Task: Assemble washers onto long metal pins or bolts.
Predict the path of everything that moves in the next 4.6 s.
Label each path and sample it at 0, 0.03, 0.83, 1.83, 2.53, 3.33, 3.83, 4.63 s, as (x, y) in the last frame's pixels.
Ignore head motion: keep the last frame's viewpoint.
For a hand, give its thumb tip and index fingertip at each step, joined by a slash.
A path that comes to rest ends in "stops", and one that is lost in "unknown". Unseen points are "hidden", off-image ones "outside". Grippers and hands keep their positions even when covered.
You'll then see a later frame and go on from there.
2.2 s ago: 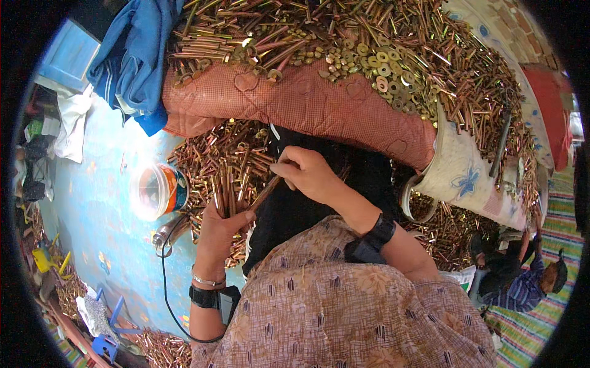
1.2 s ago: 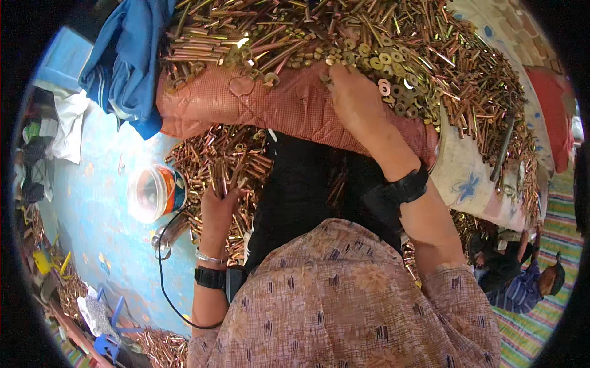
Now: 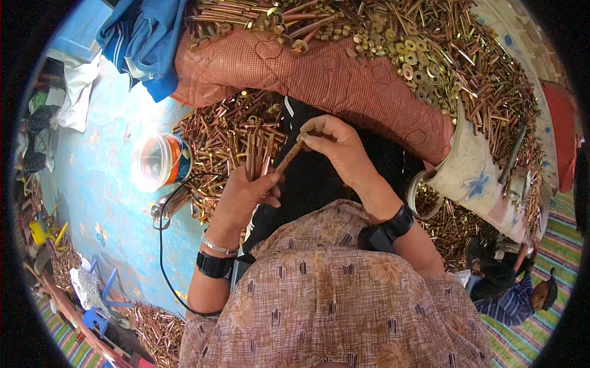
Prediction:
bunch of copper-colored sleeved bolts: (259, 156) (259, 157) (250, 155) (249, 158) stops
small brass nut: (302, 137) (302, 137) (301, 142) (291, 150) (289, 147) (297, 152) stops
left hand: (276, 175)/(276, 176) (276, 175)/(276, 176) (269, 175)/(264, 178) (264, 179)/(260, 176) (261, 178)/(256, 173) (266, 181)/(263, 177) (263, 178)/(257, 174) (268, 179)/(262, 177)
right hand: (306, 138)/(302, 130) (306, 139)/(303, 130) (300, 143)/(300, 140) (294, 150)/(293, 144) (289, 142)/(289, 145) (298, 148)/(297, 150) (293, 137)/(297, 148) (295, 143)/(297, 149)

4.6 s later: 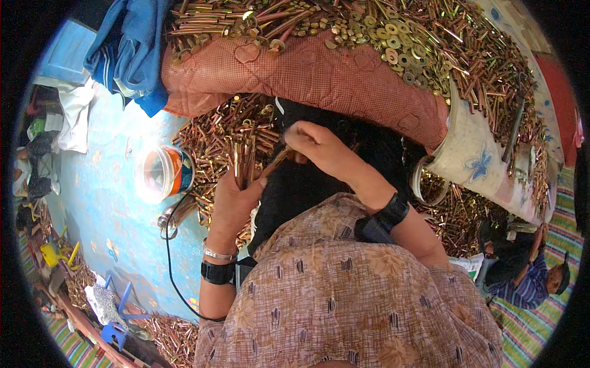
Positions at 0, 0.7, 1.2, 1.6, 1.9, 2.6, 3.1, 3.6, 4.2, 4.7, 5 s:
bunch of copper-colored sleeved bolts: (244, 164) (223, 161) (217, 160) hidden hidden hidden (236, 153) (233, 152) (239, 155) (261, 135) (272, 126)
handful of brass nuts: hidden hidden hidden hidden hidden hidden hidden (459, 212) (374, 3) (333, 20) (340, 28)
left hand: (264, 180)/(258, 178) (245, 171)/(242, 167) (224, 179)/(225, 166) (216, 178)/(215, 171) (232, 175)/(227, 162) (235, 184)/(230, 167) (245, 174)/(247, 162) (246, 173)/(250, 163) (251, 161)/(252, 161) (271, 147)/(279, 147) (286, 143)/(292, 138)
right hand: (287, 141)/(290, 147) (317, 141)/(315, 150) (423, 190)/(421, 189) (421, 202)/(420, 203) (420, 203)/(419, 204) (432, 193)/(429, 193) (457, 190)/(453, 187) (471, 205)/(468, 202) (372, 4)/(370, 1) (343, 28)/(336, 15) (359, 34)/(356, 26)

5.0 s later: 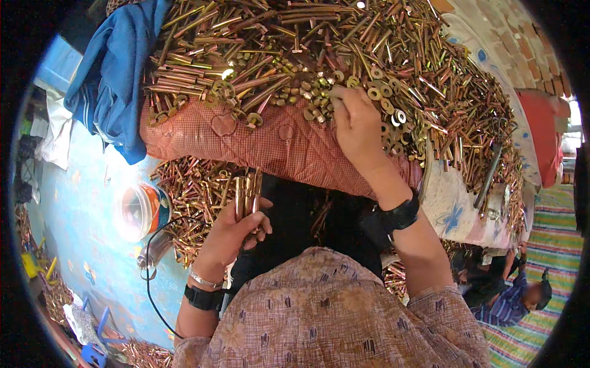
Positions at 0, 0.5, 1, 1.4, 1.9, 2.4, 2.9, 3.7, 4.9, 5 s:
bunch of copper-colored sleeved bolts: (247, 196) (255, 191) (241, 201) (241, 213) (234, 222) (224, 229) (219, 237) stops
small brass nut: hidden (313, 98) (296, 171) (284, 188) (275, 206) (266, 214) (259, 223) (258, 227) (261, 222) (259, 222)
left hand: (260, 214)/(266, 207) (265, 210)/(265, 204) (255, 220)/(250, 211) (253, 235)/(249, 225) (247, 243)/(243, 235) (238, 250)/(232, 245) (230, 255)/(231, 255) (232, 258)/(228, 258) (236, 254)/(231, 250) (237, 255)/(230, 249)
right hand: (340, 100)/(337, 91) (315, 109)/(318, 100) (303, 167)/(295, 165) (291, 189)/(282, 179) (279, 209)/(274, 202) (270, 217)/(265, 211) (262, 226)/(259, 220) (261, 230)/(257, 225) (260, 218)/(260, 218) (258, 218)/(260, 219)

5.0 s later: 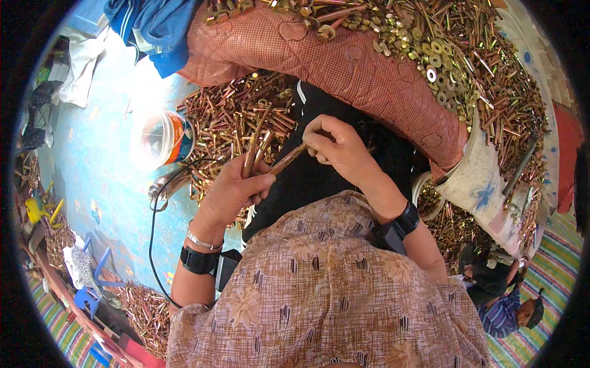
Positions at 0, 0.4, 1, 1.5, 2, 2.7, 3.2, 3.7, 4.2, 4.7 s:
small brass nut: (306, 144) (305, 144) (305, 146) (304, 142) (301, 147) (300, 150) (304, 145) (303, 148) (299, 149) (286, 136)
left hand: (273, 179)/(265, 172) (272, 178)/(266, 174) (272, 177)/(267, 174) (272, 175)/(266, 172) (267, 180)/(262, 176) (267, 177)/(263, 178) (272, 178)/(265, 173) (271, 178)/(265, 176) (270, 177)/(265, 173) (266, 162)/(262, 160)
right hand: (306, 139)/(307, 142) (307, 135)/(307, 142) (305, 133)/(305, 139) (303, 135)/(305, 141) (302, 141)/(303, 146) (306, 149)/(303, 146) (302, 138)/(307, 148) (300, 139)/(303, 143) (296, 137)/(300, 145) (317, 104)/(321, 107)

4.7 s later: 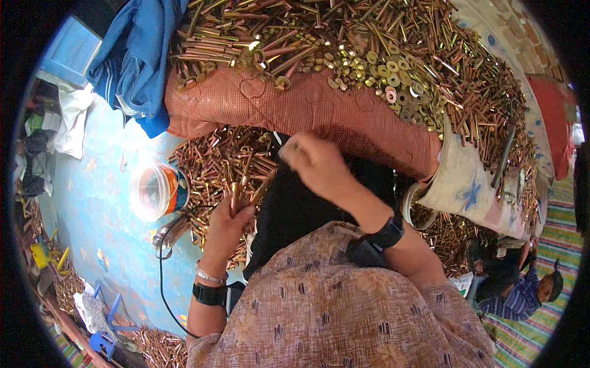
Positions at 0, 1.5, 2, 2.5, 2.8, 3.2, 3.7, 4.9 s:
bunch of copper-colored sleeved bolts: (241, 197) (252, 195) (251, 195) (248, 196) (251, 197) (248, 195) (243, 196) (228, 181)
small brass nut: hidden (297, 166) (290, 178) (287, 180) (287, 183) (284, 181) (278, 183) hidden
left hand: (253, 207)/(250, 206) (267, 202)/(270, 201) (270, 205)/(270, 203) (267, 207)/(264, 206) (266, 208)/(263, 210) (264, 206)/(260, 208) (259, 207)/(256, 210) (234, 187)/(245, 185)
right hand: (288, 150)/(293, 151) (305, 162)/(296, 162) (294, 175)/(289, 172) (284, 175)/(291, 182) (284, 175)/(287, 179) (283, 171)/(283, 177) (274, 175)/(284, 182) (334, 94)/(334, 83)

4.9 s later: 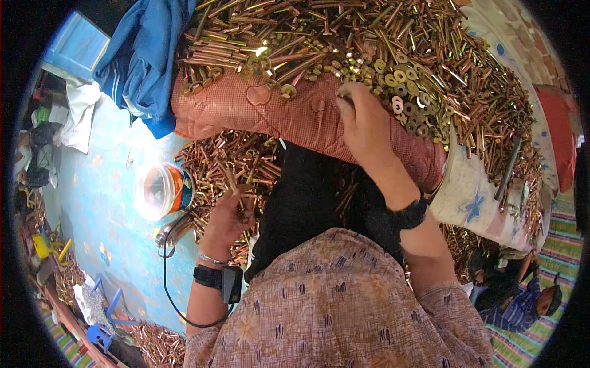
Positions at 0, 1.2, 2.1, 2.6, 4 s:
bunch of copper-colored sleeved bolts: (232, 184) (258, 185) (270, 179) (276, 181) (280, 191)
small brass nut: (340, 95) (279, 173) (280, 159) (288, 157) (291, 177)
left hand: (239, 190)/(249, 189) (257, 183)/(267, 182) (276, 191)/(287, 188) (274, 195)/(288, 196) (273, 204)/(279, 211)
right hand: (341, 103)/(342, 91) (278, 180)/(277, 170) (282, 168)/(281, 157) (294, 157)/(289, 151) (288, 172)/(293, 176)

